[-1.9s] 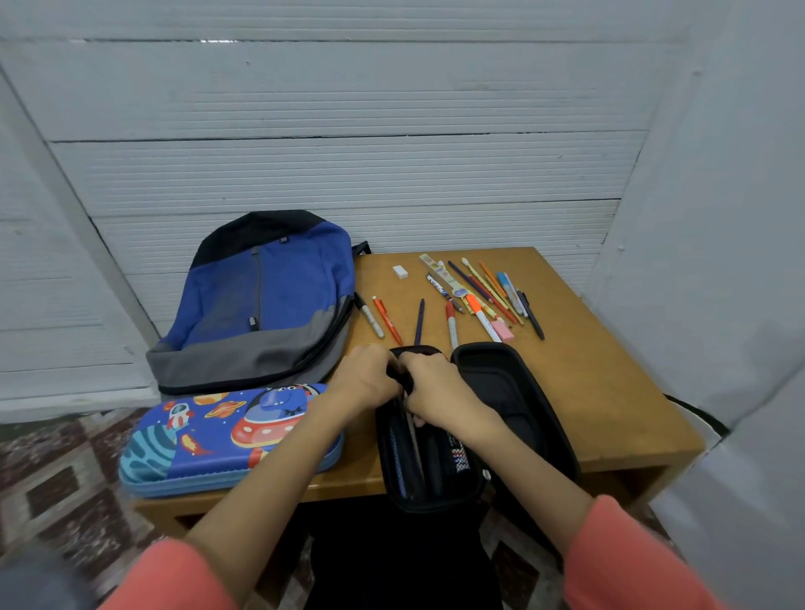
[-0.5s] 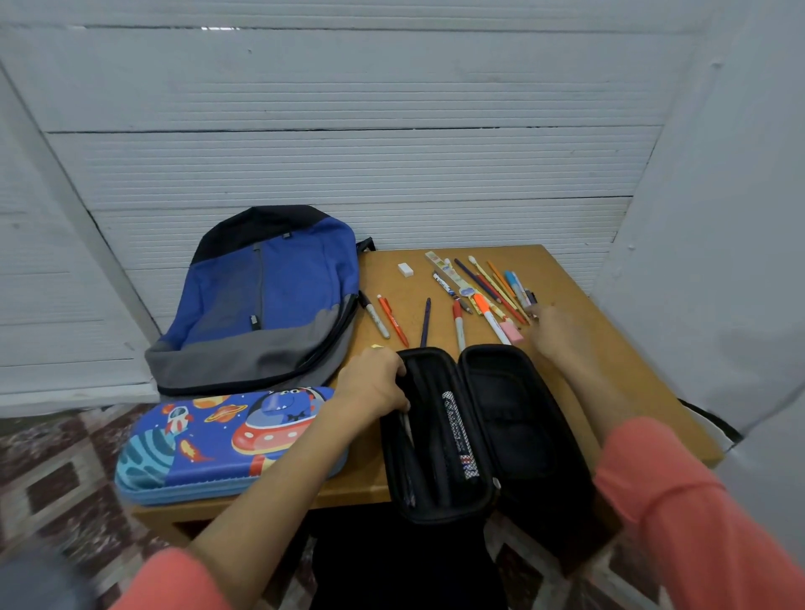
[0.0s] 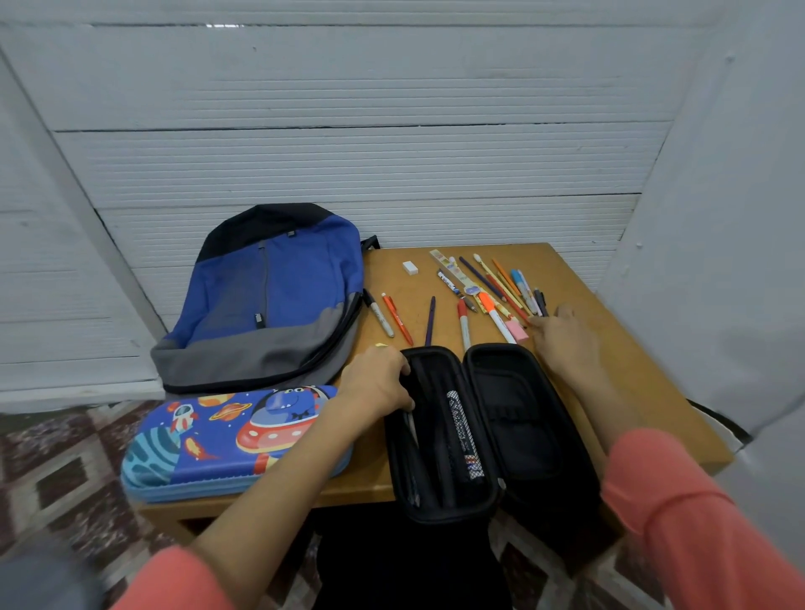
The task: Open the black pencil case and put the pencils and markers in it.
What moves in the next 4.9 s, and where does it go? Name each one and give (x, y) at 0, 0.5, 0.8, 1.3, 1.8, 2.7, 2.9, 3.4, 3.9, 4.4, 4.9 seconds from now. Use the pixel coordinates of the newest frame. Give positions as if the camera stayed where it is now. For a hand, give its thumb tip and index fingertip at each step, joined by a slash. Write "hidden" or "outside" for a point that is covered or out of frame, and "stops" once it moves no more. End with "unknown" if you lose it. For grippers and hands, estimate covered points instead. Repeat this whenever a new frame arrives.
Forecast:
red pencil: (506, 297) (511, 302) (524, 295) (447, 352) (417, 411) (417, 468) (414, 450) stops
gold pencil: (506, 287) (506, 287) (506, 287) (506, 287) (506, 287) (506, 287) (506, 287) (506, 287) (522, 307) (531, 298) (448, 376)
right hand: (535, 326)/(530, 313) (536, 327)/(549, 337) (539, 279)/(541, 279) (469, 277)/(467, 270) (415, 378)/(411, 369) (417, 416)/(409, 372) (422, 395)/(414, 369) (544, 328)/(544, 317) (543, 331)/(554, 331) (550, 269)/(552, 269) (466, 302)/(464, 302)

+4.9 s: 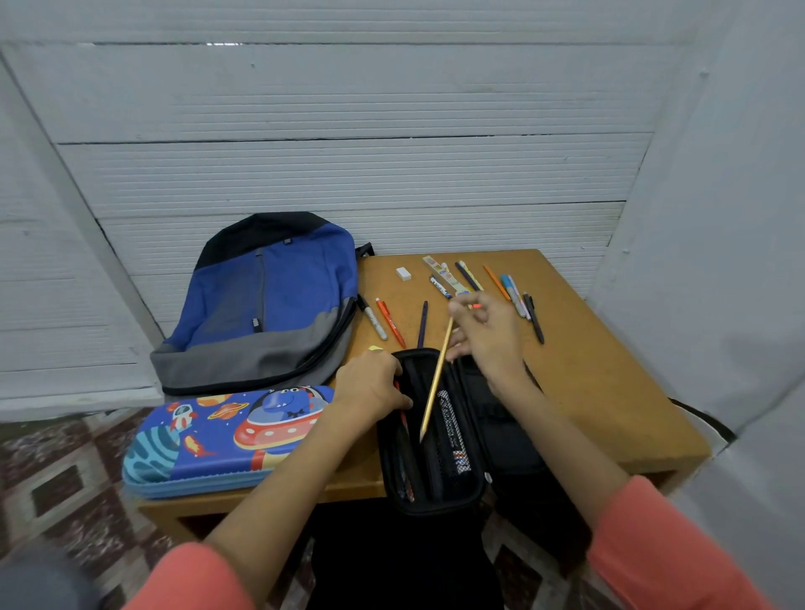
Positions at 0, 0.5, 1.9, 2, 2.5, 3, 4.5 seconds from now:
gold pencil: (436, 375) (417, 420) (415, 443) stops
yellow patterned pencil with white eraser: (473, 278) (473, 278) (473, 278) (473, 278) (473, 278) (477, 288) (497, 312)
right hand: (454, 305)/(453, 305) (413, 378)/(411, 363) (490, 311)/(485, 306) (496, 315)/(496, 315) (483, 314)/(495, 311) (503, 312)/(511, 323) (517, 332)/(526, 336)

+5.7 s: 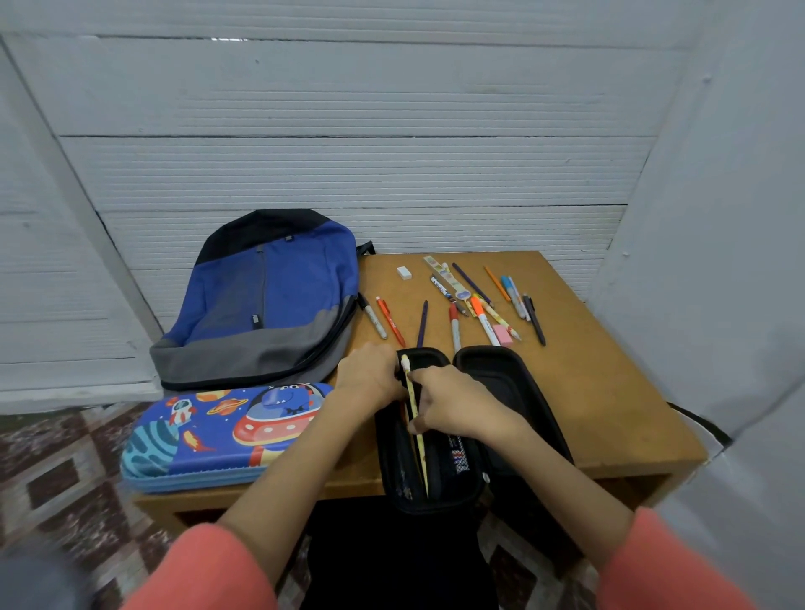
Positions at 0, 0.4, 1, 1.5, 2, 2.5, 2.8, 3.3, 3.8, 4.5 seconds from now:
left hand: (403, 381)/(392, 374) (410, 381)/(394, 367) (408, 382)/(396, 368) (412, 373)/(409, 366) (401, 372)/(395, 373) (421, 394)/(400, 376) (425, 398)/(411, 362) (425, 401)/(419, 363) (425, 401)/(417, 366) (424, 402)/(416, 369)
right hand: (408, 431)/(409, 383) (411, 420)/(405, 392) (416, 416)/(410, 396) (418, 416)/(410, 394) (419, 371)/(417, 365) (409, 362)/(420, 362) (415, 359)/(421, 370) (416, 359)/(423, 369) (500, 320)/(493, 320) (476, 320)/(479, 313)

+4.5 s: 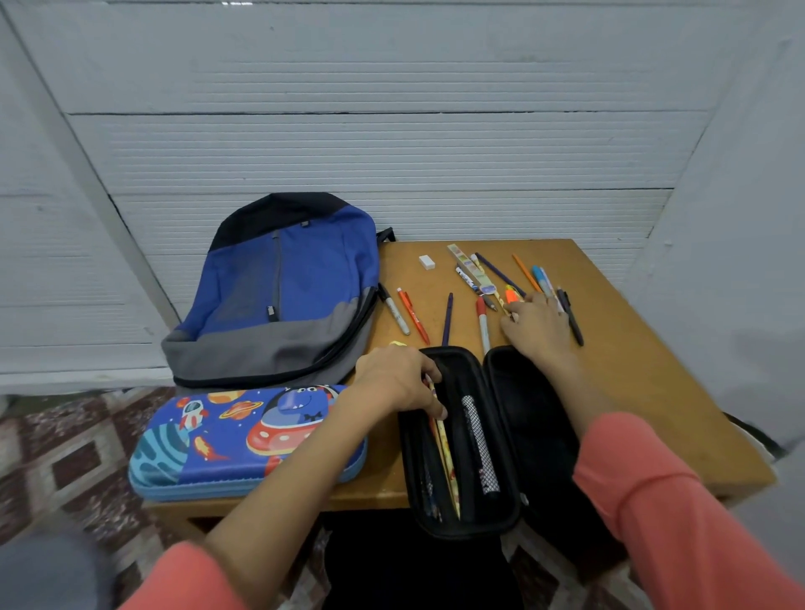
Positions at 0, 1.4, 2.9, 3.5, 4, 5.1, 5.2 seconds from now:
yellow patterned pencil with white eraser: (496, 299) (452, 350) (448, 429) (446, 431) (452, 435) stops
left hand: (453, 407)/(443, 370) (449, 408)/(444, 371) (441, 405)/(433, 369) (436, 383)/(423, 385) (448, 380)/(440, 363) (451, 400)/(433, 363) (451, 400)/(433, 363)
right hand: (507, 316)/(510, 307) (448, 392)/(452, 376) (451, 396)/(444, 387) (436, 370)/(446, 362) (449, 360)/(449, 371) (437, 366)/(448, 368) (438, 366)/(450, 369)

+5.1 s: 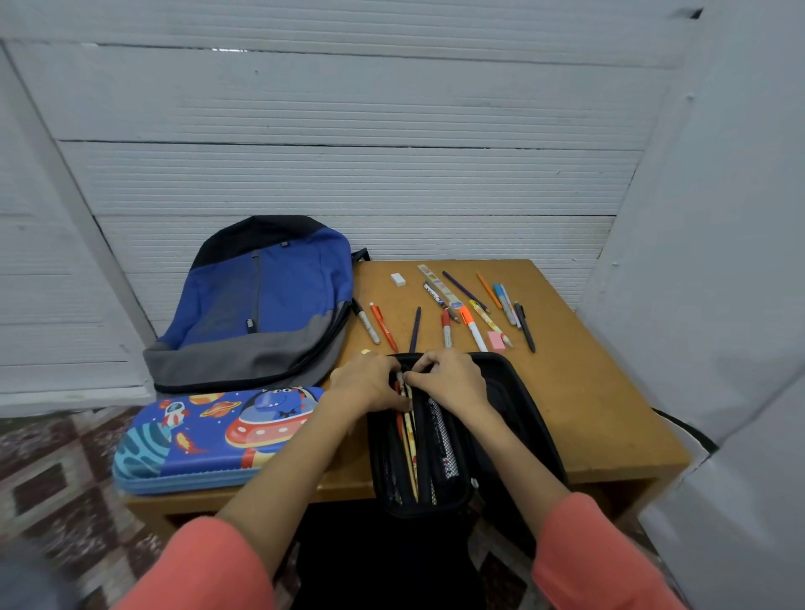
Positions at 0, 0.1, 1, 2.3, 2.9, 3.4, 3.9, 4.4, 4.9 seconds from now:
dark purple pencil: (464, 291) (464, 291) (464, 291) (481, 299) (482, 288) (401, 429) (407, 434) (412, 438) (415, 430)
left hand: (414, 400)/(399, 368) (414, 400)/(399, 368) (389, 379)/(382, 383) (383, 387)/(380, 386) (388, 381)/(382, 384) (390, 380)/(384, 387) (395, 399)/(395, 383) (411, 415)/(402, 378) (408, 403)/(399, 382)
right hand: (402, 370)/(412, 372) (402, 370)/(413, 373) (409, 371)/(415, 373) (508, 317)/(503, 319) (473, 319)/(484, 298) (400, 442)/(389, 380) (408, 413)/(411, 406) (419, 438)/(418, 426) (419, 432)/(413, 433)

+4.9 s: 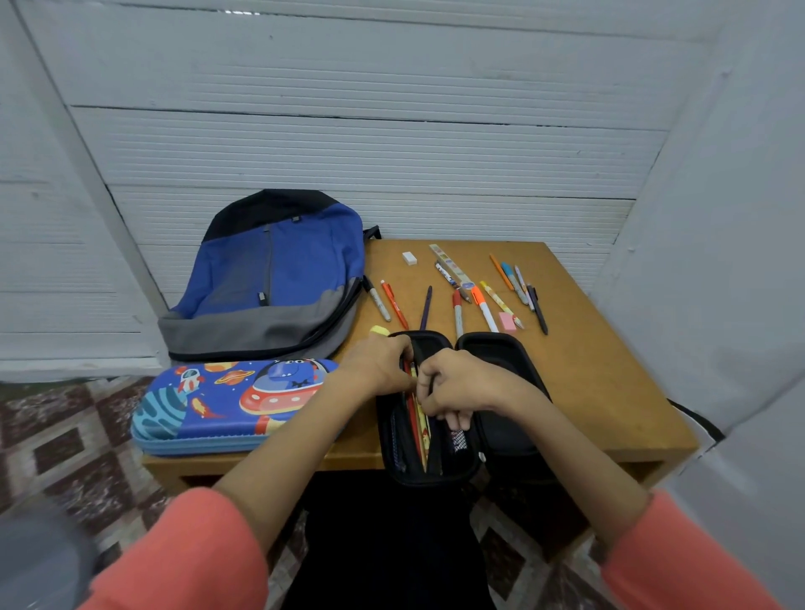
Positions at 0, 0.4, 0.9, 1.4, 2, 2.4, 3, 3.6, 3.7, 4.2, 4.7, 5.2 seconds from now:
orange pencil: (501, 272) (501, 272) (501, 272) (498, 274) (507, 281) (491, 269) (415, 372) (417, 407) (418, 408) (419, 407) (418, 411) (419, 403)
left hand: (418, 379)/(409, 358) (405, 367)/(405, 356) (393, 366)/(400, 355) (394, 366)/(401, 356) (396, 364)/(401, 355) (396, 362)/(400, 356) (393, 361)/(400, 356) (412, 386)/(404, 361) (416, 391)/(404, 362) (423, 394)/(405, 361) (426, 393)/(406, 364) (417, 381)/(402, 365)
right hand: (430, 407)/(424, 407) (442, 356)/(445, 361) (532, 308)/(533, 292) (520, 301)/(521, 288) (525, 286)/(530, 292) (522, 227)/(522, 229) (401, 317)/(405, 320) (399, 362)/(411, 352) (401, 364)/(411, 352) (417, 361)/(414, 348) (421, 334)/(424, 336) (530, 318)/(540, 305)

